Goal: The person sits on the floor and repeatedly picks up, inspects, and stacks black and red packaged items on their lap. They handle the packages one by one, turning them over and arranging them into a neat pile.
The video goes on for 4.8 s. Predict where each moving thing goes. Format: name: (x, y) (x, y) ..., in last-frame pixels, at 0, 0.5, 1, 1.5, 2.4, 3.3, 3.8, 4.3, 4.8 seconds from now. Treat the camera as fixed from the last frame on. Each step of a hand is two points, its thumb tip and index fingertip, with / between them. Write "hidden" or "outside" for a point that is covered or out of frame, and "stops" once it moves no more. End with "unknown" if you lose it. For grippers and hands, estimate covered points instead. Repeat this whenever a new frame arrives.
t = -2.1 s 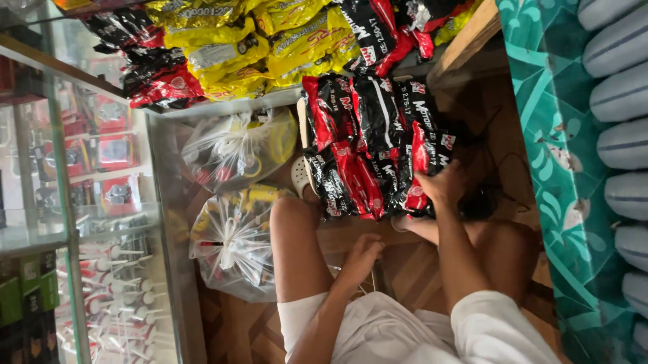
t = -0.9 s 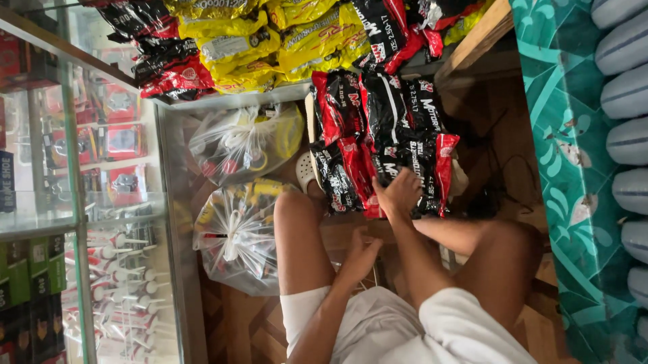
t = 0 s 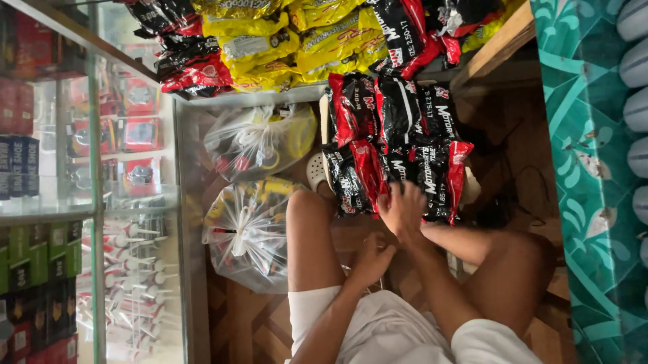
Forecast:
black and red tube packet: (354, 178) (360, 180) (375, 212) (373, 235) (391, 258) (389, 275) (380, 261) (368, 252) (378, 242)
small dark grey cloth: hidden hidden hidden (397, 240) (421, 224) (394, 234) (395, 247) (369, 289) (416, 260)
left hand: (393, 249)/(384, 238) (366, 238)/(366, 233) (331, 232)/(322, 221) (358, 243)/(358, 246) (384, 249)/(391, 252) (387, 264)/(390, 271) (365, 234)/(368, 245) (331, 248)/(321, 207) (350, 255)/(362, 248)
right hand: (381, 197)/(390, 185) (342, 196)/(371, 187) (372, 220)/(380, 211) (377, 284)/(396, 231) (377, 279)/(408, 225) (393, 268)/(398, 231) (391, 276)/(399, 259) (356, 351)/(359, 304) (394, 301)/(413, 241)

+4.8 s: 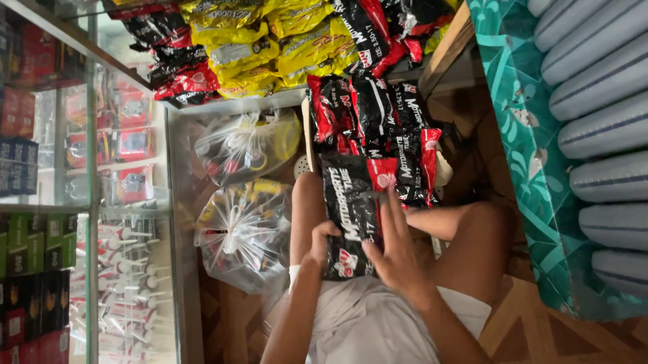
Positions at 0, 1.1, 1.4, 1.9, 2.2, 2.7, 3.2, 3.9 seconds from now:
black and red tube packet: (356, 214) (372, 208) (401, 209) (375, 196) (370, 204) (362, 201) (354, 201) (373, 206)
small dark grey cloth: (381, 207) hidden hidden (393, 213) (402, 205) (391, 214) (367, 234) (408, 208)
left hand: (332, 229)/(344, 225) (343, 226)/(346, 227) (371, 222)/(382, 196) (383, 212)/(357, 171) (351, 211)/(371, 208) (336, 207)/(354, 208) (333, 212)/(353, 204) (347, 238)/(365, 227)
right hand: (363, 241)/(379, 195) (427, 224)/(415, 212) (399, 256)/(400, 223) (390, 246)/(393, 218) (386, 242)/(397, 206) (369, 262)/(388, 215) (357, 276)/(367, 228) (384, 245)/(399, 212)

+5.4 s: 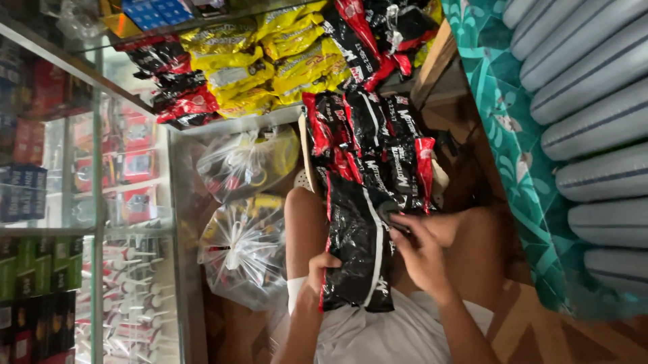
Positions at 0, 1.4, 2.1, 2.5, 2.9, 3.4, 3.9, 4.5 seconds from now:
black and red tube packet: (358, 243) (319, 266) (334, 229) (382, 188) (385, 168) stops
black and red tube packet: (336, 165) (336, 165) (336, 165) (336, 165) (336, 165) (336, 165) (336, 165) (317, 168)
small dark grey cloth: (390, 212) (342, 223) (367, 268) hidden hidden hidden hidden hidden
left hand: (334, 264)/(350, 257) (307, 290)/(303, 251) (334, 233)/(326, 211) (386, 210)/(364, 184) (357, 225)/(354, 208) (297, 235)/(315, 218) (269, 233)/(298, 211) (278, 228)/(304, 209)
right hand: (394, 236)/(392, 219) (326, 283)/(333, 238) (371, 293)/(358, 254) (393, 225)/(401, 216) (398, 173)/(401, 181) (389, 175)/(401, 186) (339, 181)/(337, 174) (324, 196)/(337, 176)

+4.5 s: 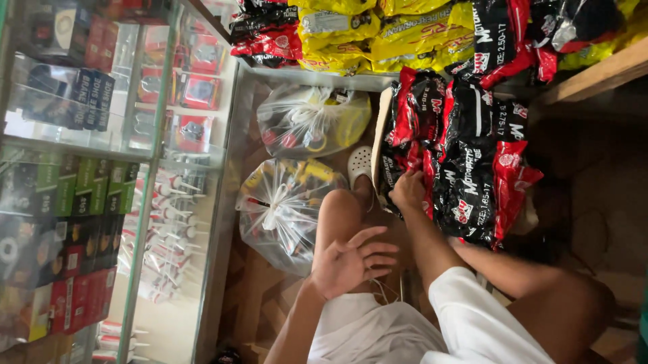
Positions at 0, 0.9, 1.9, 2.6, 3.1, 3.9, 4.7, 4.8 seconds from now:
black and red tube packet: (407, 174) (401, 177) (415, 264) (424, 246) (425, 273) (412, 235) (446, 230) (460, 245)
small dark grey cloth: hidden hidden (404, 286) (437, 307) (484, 313) (481, 325) (517, 334) (542, 336)
left hand: (350, 246)/(383, 228) (342, 246)/(375, 224) (392, 277)/(378, 217) (406, 248)/(427, 251) (405, 269)/(410, 246) (398, 262)/(406, 233) (414, 255)/(431, 243) (420, 264)/(436, 254)
right hand: (390, 190)/(413, 173) (393, 186)/(421, 171) (380, 327)/(403, 280) (417, 322)/(418, 297) (473, 308)/(480, 293) (465, 332)/(472, 323) (498, 347)/(502, 335) (526, 338)/(532, 328)

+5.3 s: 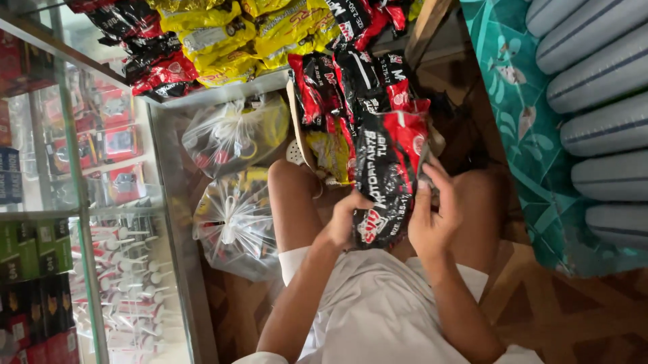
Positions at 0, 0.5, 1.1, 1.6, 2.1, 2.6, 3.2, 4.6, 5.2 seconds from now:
black and red tube packet: (389, 177) (388, 176) (381, 196) (383, 199) (371, 199) (367, 205) (357, 184) (367, 204) (364, 198)
small dark grey cloth: (425, 177) (389, 166) (404, 173) (417, 149) (392, 155) (375, 152) (335, 199) (356, 164) (379, 188)
left hand: (367, 205)/(380, 197) (362, 197)/(378, 187) (369, 216)/(376, 195) (364, 224)/(374, 200) (354, 224)/(366, 205) (350, 237)/(369, 205) (325, 166)/(338, 173) (347, 208)/(357, 215) (349, 202)/(361, 205)
right hand: (422, 182)/(421, 168) (389, 185)/(381, 177) (407, 182)/(410, 172) (411, 167)/(415, 153) (364, 204)/(373, 162) (348, 213)/(357, 159) (326, 244)/(326, 206) (371, 185)/(354, 171) (385, 202)/(380, 192)

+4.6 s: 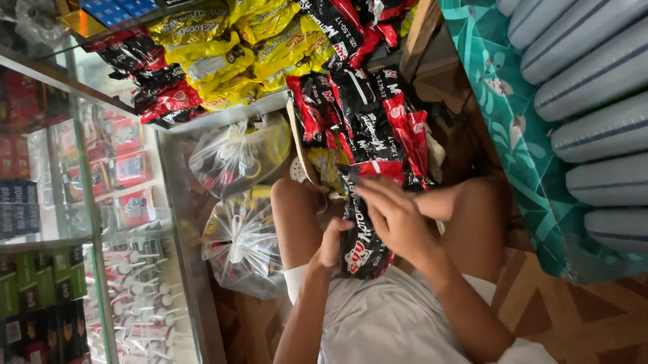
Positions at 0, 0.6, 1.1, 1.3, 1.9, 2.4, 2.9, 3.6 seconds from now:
black and red tube packet: (369, 217) (366, 210) (386, 194) (379, 201) (360, 188) (379, 211) (385, 202) (379, 221)
small dark grey cloth: (354, 180) (379, 202) (378, 199) (378, 198) (378, 195) (399, 152) (402, 193) (400, 162)
left hand: (349, 222)/(359, 228) (351, 215)/(363, 218) (371, 212)/(363, 173) (345, 212)/(307, 181) (361, 215)/(350, 191) (387, 251)/(374, 204) (392, 245)/(382, 202) (395, 263)/(381, 192)
right hand: (370, 200)/(353, 187) (385, 216)/(379, 206) (383, 224)/(403, 187) (403, 218)/(412, 188) (357, 246)/(367, 202) (385, 191)/(392, 146) (375, 241)/(390, 197) (384, 210)/(398, 162)

